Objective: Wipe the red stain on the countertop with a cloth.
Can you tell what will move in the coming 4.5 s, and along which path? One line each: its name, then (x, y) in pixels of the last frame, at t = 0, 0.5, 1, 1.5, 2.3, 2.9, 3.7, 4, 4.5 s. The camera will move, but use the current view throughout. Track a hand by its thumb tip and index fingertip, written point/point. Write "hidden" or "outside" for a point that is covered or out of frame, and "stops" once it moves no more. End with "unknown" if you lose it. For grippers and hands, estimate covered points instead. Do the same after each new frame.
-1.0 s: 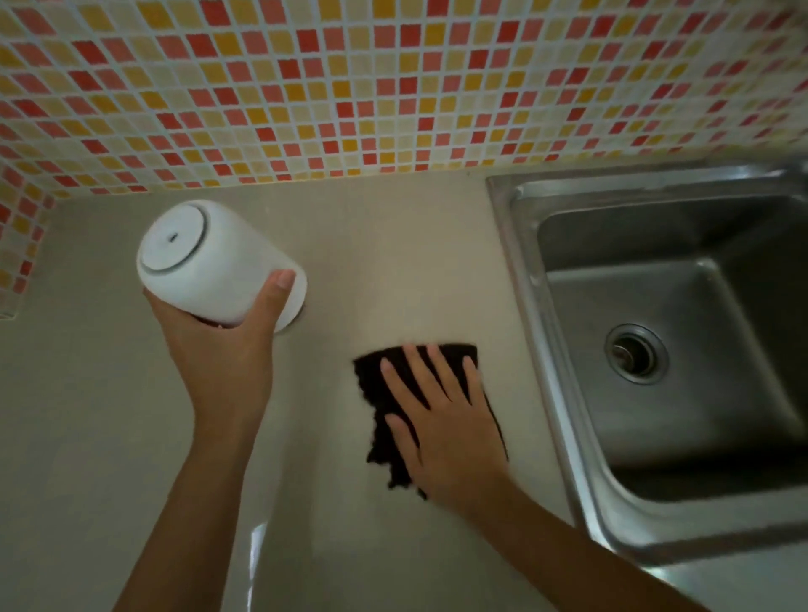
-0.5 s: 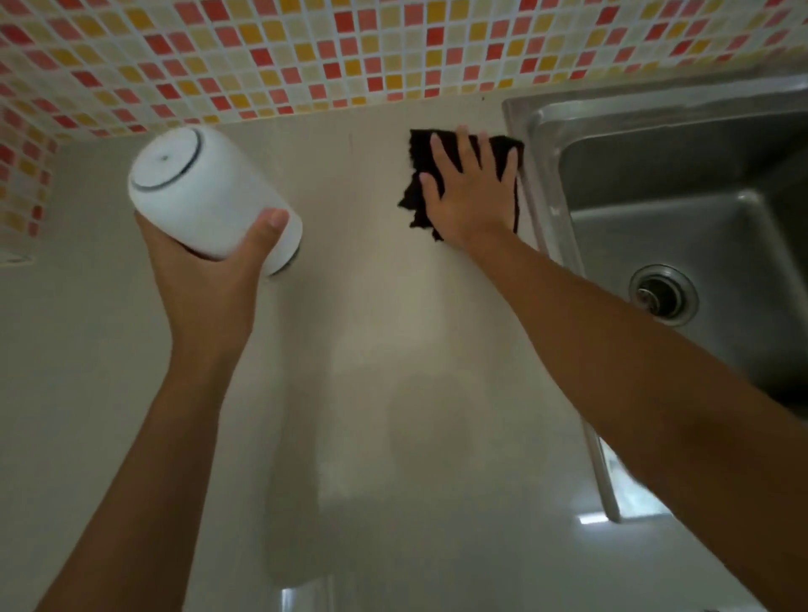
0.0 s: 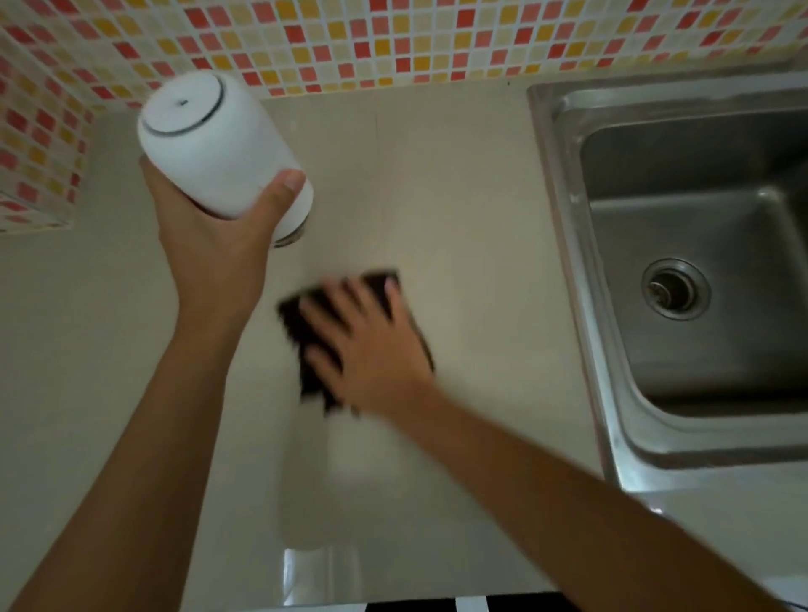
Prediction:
white cylindrical container: (225, 153) (235, 171) (213, 184) (198, 184) (312, 203) (389, 257) (386, 274) stops
black cloth: (352, 337) (429, 406) (398, 279) (412, 383) (488, 324) (558, 288) (744, 316) outside hidden
left hand: (294, 168)/(190, 127) (305, 183)/(202, 154) (284, 194)/(173, 152) (264, 191)/(152, 153) (370, 224)/(277, 176) (443, 287)/(362, 229) (734, 254)/(706, 248) outside unknown
right hand: (317, 344)/(314, 297) (397, 403)/(405, 348) (364, 273)/(373, 230) (374, 389)/(387, 332) (455, 325)/(476, 276) (547, 284)/(557, 250) (729, 322)/(785, 258) outside unknown

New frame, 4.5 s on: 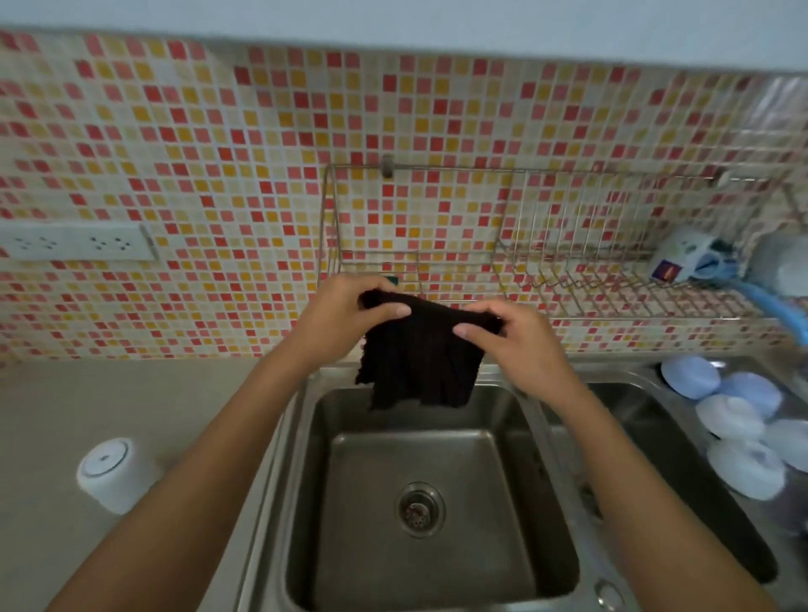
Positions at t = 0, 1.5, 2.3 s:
black cloth: (423, 350) (439, 302) (446, 304)
left hand: (406, 305)/(407, 302) (413, 287)/(406, 291) (391, 336)/(376, 295)
right hand: (457, 326)/(453, 315) (456, 297)/(449, 293) (460, 316)/(465, 297)

